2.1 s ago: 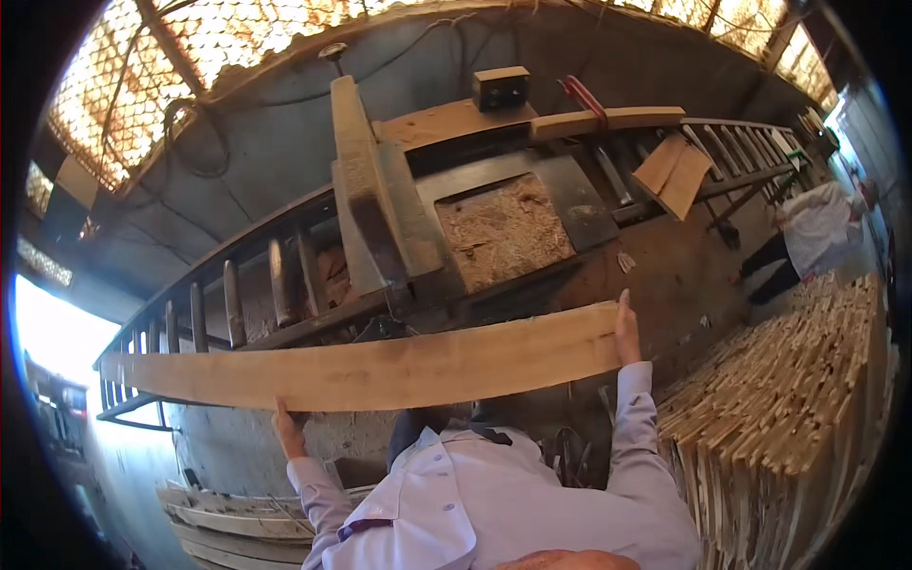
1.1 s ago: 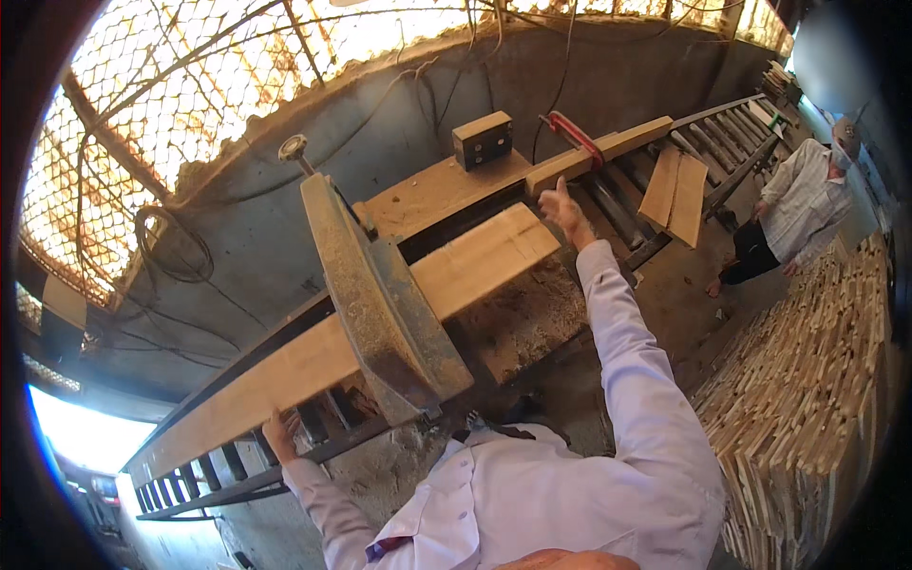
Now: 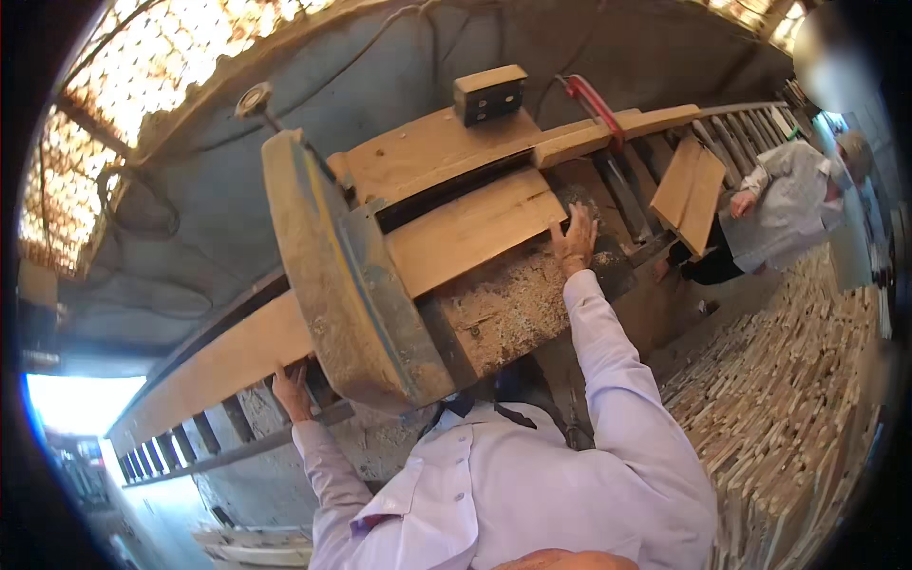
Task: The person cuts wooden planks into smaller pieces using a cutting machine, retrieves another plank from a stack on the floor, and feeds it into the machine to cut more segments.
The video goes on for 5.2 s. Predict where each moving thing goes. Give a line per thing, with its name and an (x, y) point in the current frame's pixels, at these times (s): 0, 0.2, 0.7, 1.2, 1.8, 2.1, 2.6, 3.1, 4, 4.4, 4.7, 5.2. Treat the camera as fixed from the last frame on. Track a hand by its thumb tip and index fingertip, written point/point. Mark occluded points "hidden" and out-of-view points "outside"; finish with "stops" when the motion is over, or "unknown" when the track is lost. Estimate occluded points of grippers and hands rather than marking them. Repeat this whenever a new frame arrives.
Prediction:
long light wooden plank: (285, 328) (294, 324) (304, 323) (311, 309) (443, 235) (428, 222) (227, 364) (213, 369) (232, 371) (265, 336) (269, 335) (295, 314)
short cut wooden board: hidden hidden hidden hidden hidden hidden (522, 252) (618, 204) (630, 202) (630, 202) (630, 202) hidden
left hand: (275, 363)/(283, 360) (275, 364)/(288, 363) (278, 362)/(294, 367) (302, 348)/(302, 342) (383, 256)/(381, 249) (375, 250)/(372, 243) (270, 358)/(287, 358) (272, 351)/(289, 353) (302, 356)/(307, 348) (272, 361)/(281, 357) (267, 345)/(276, 340) (297, 335)/(310, 335)
right hand: (552, 218)/(572, 203) (555, 220)/(576, 204) (557, 218)/(580, 202) (563, 221)/(578, 209) (535, 223)/(544, 222) (448, 251)/(456, 237) (539, 263)/(538, 263) (646, 203)/(648, 203) (540, 319)/(541, 309) (528, 259)/(541, 236) (538, 228)/(561, 210) (540, 215)/(560, 199)

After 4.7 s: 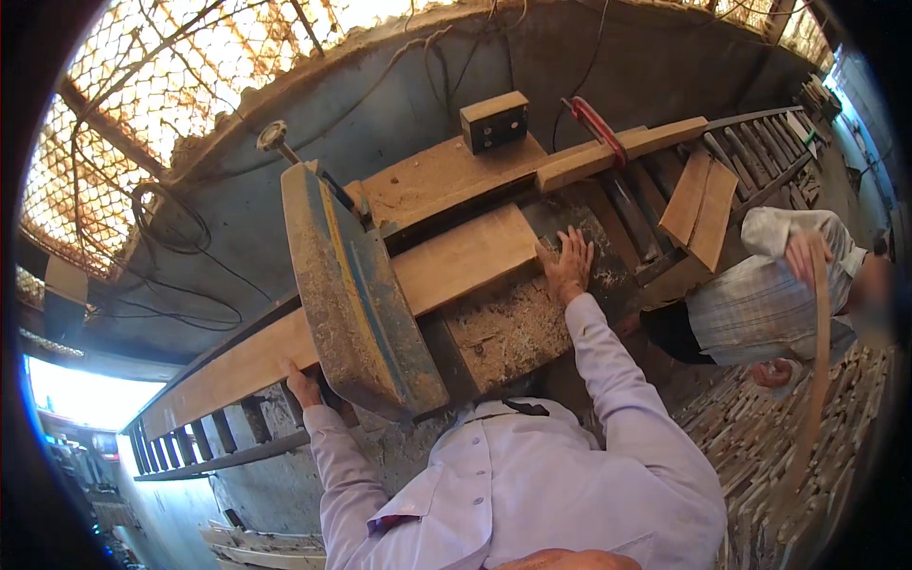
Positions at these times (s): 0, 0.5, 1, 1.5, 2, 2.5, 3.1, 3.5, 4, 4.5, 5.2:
long light wooden plank: (285, 346) (311, 328) (312, 329) (322, 328) (319, 339) (304, 333) (264, 351) (247, 373) (261, 376) (263, 369) (345, 327)
short cut wooden board: hidden hidden hidden hidden hidden hidden (496, 264) (552, 273) (590, 253) (686, 201) (685, 197)
left hand: (286, 358)/(295, 353) (313, 349)/(325, 350) (284, 372)/(293, 371) (283, 375)/(293, 371) (283, 367)/(293, 363) (292, 370)/(285, 366) (280, 358)/(293, 358) (301, 370)/(310, 366) (318, 380)/(318, 373) (317, 385)/(315, 379) (323, 377)/(329, 374)
right hand: (540, 249)/(564, 232) (543, 237)/(564, 221) (545, 237)/(570, 220) (544, 239)/(573, 216) (546, 236)/(574, 218) (560, 233)/(569, 226) (500, 279)/(501, 280) (576, 276)/(572, 274) (624, 250)/(617, 249) (676, 223)/(680, 222) (587, 257)/(611, 241)

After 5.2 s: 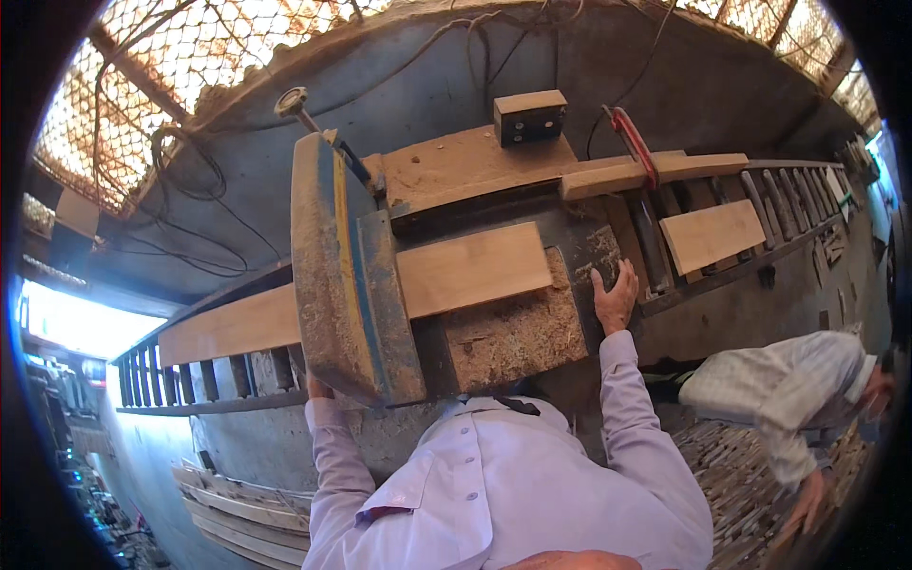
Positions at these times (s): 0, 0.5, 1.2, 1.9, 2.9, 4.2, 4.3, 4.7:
long light wooden plank: (342, 299) (346, 286) (357, 284) (351, 287) (333, 293) (242, 328) (253, 325) (325, 297)
short cut wooden board: hidden hidden hidden hidden hidden (680, 240) (694, 236) (704, 245)
left hand: (312, 346)/(320, 344) (294, 331)/(304, 327) (293, 330)/(303, 332) (282, 335)/(293, 332) (287, 335)/(297, 336) (304, 315)/(304, 309) (327, 301)/(329, 295) (325, 342)/(328, 339)
right hand: (596, 272)/(623, 260) (565, 254)/(578, 239) (569, 244)/(586, 228) (569, 246)/(587, 231) (523, 278)/(526, 272) (714, 273)/(713, 264) (686, 290)/(698, 281) (590, 281)/(607, 269)

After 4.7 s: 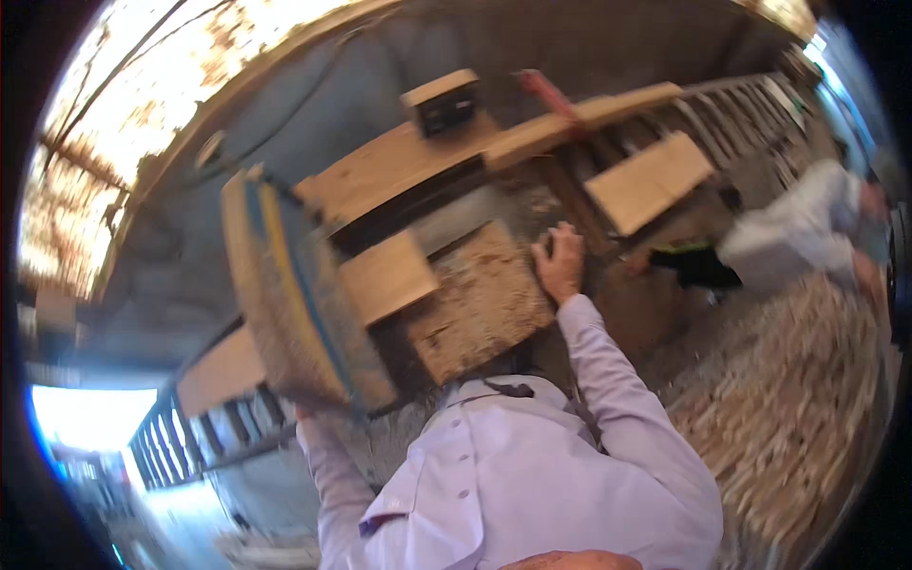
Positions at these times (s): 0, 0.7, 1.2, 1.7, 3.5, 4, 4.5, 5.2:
long light wooden plank: (292, 328) (323, 293) (326, 294) (333, 298) (272, 328) (264, 333) (330, 308) (364, 290)
short cut wooden board: hidden hidden hidden hidden (310, 396) (587, 240) (557, 269) (557, 269)
left hand: (302, 371)/(305, 368) (305, 385)/(316, 376) (273, 367)/(285, 357) (278, 362)/(285, 360) (288, 356)/(294, 359) (263, 356)/(267, 351) (300, 371)/(302, 372) (261, 365)/(258, 357)
right hand: (538, 248)/(553, 232) (497, 227)/(525, 204) (503, 225)/(530, 202) (512, 221)/(535, 202) (465, 291)/(464, 271) (643, 220)/(633, 217) (516, 250)/(529, 230) (503, 249)/(519, 226)

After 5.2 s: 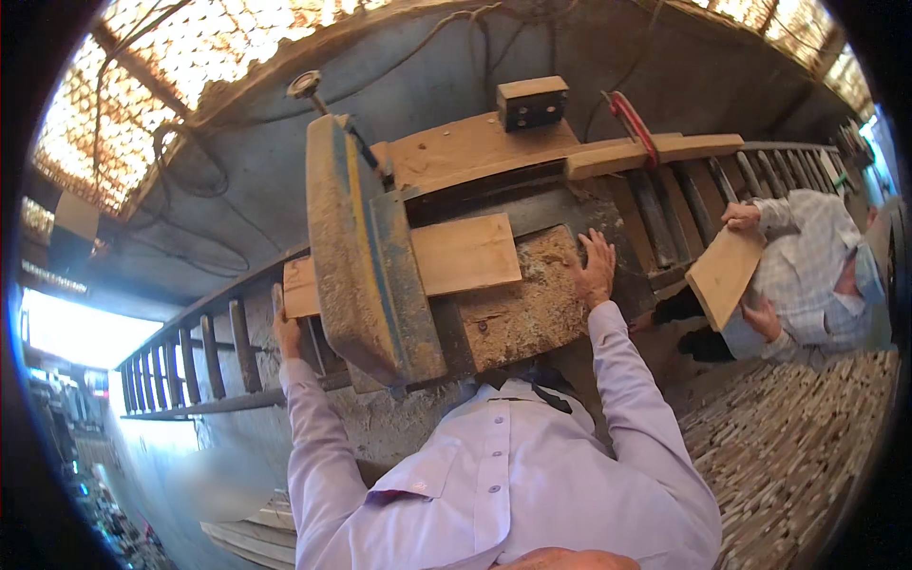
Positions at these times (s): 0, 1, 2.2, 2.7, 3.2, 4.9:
long light wooden plank: (413, 264) (469, 247) (490, 239) (493, 234) (490, 230) (609, 241)
left hand: (290, 315)/(288, 307) (343, 328)/(345, 317) (434, 441)/(432, 440) (405, 431)/(408, 428) (455, 451)/(455, 453) (436, 448)/(436, 450)
right hand: (567, 253)/(585, 235) (592, 233)/(616, 225) (598, 228)/(621, 219) (599, 223)/(621, 213) (571, 235)/(591, 229) (581, 329)/(565, 334)

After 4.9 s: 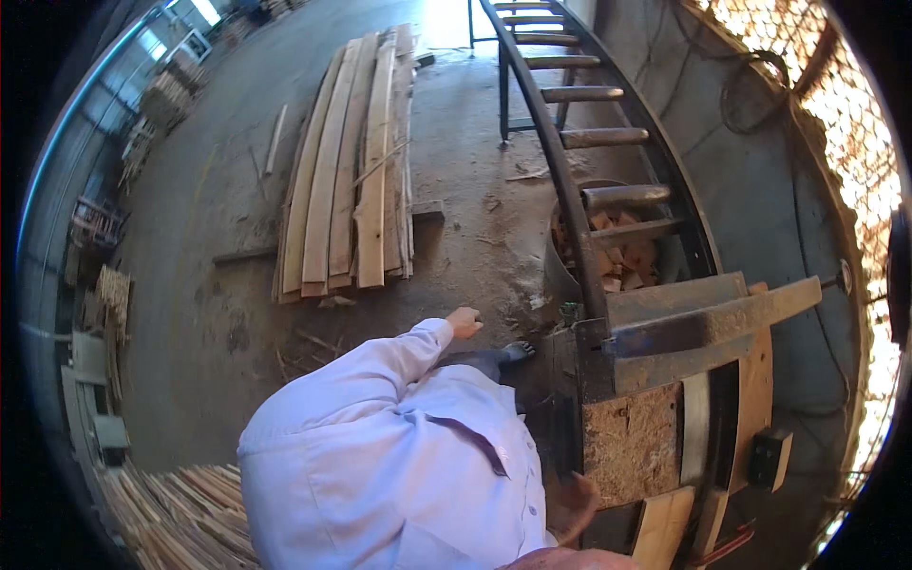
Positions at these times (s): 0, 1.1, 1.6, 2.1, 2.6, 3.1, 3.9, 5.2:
thin wooden strip: (382, 161) (382, 161) (382, 161) (382, 161) (385, 167) (298, 275) hidden hidden
long knotty wooden plank: (375, 150) (375, 150) (375, 150) (375, 150) (375, 150) (375, 150) (394, 173) (399, 209)
left hand: (480, 328)/(475, 325) (351, 345)/(355, 349) (340, 315)/(343, 319) (346, 231)/(342, 233) (364, 192)/(360, 191) (334, 299)/(333, 305) (341, 367)/(343, 371) (372, 224)/(379, 239)
right hand: (591, 498)/(588, 482) (512, 421)/(517, 424) (475, 335)/(479, 343) (427, 236)/(433, 237) (427, 242)/(435, 237) (416, 258)/(421, 254) (393, 286)/(391, 293) (422, 408)/(435, 410)

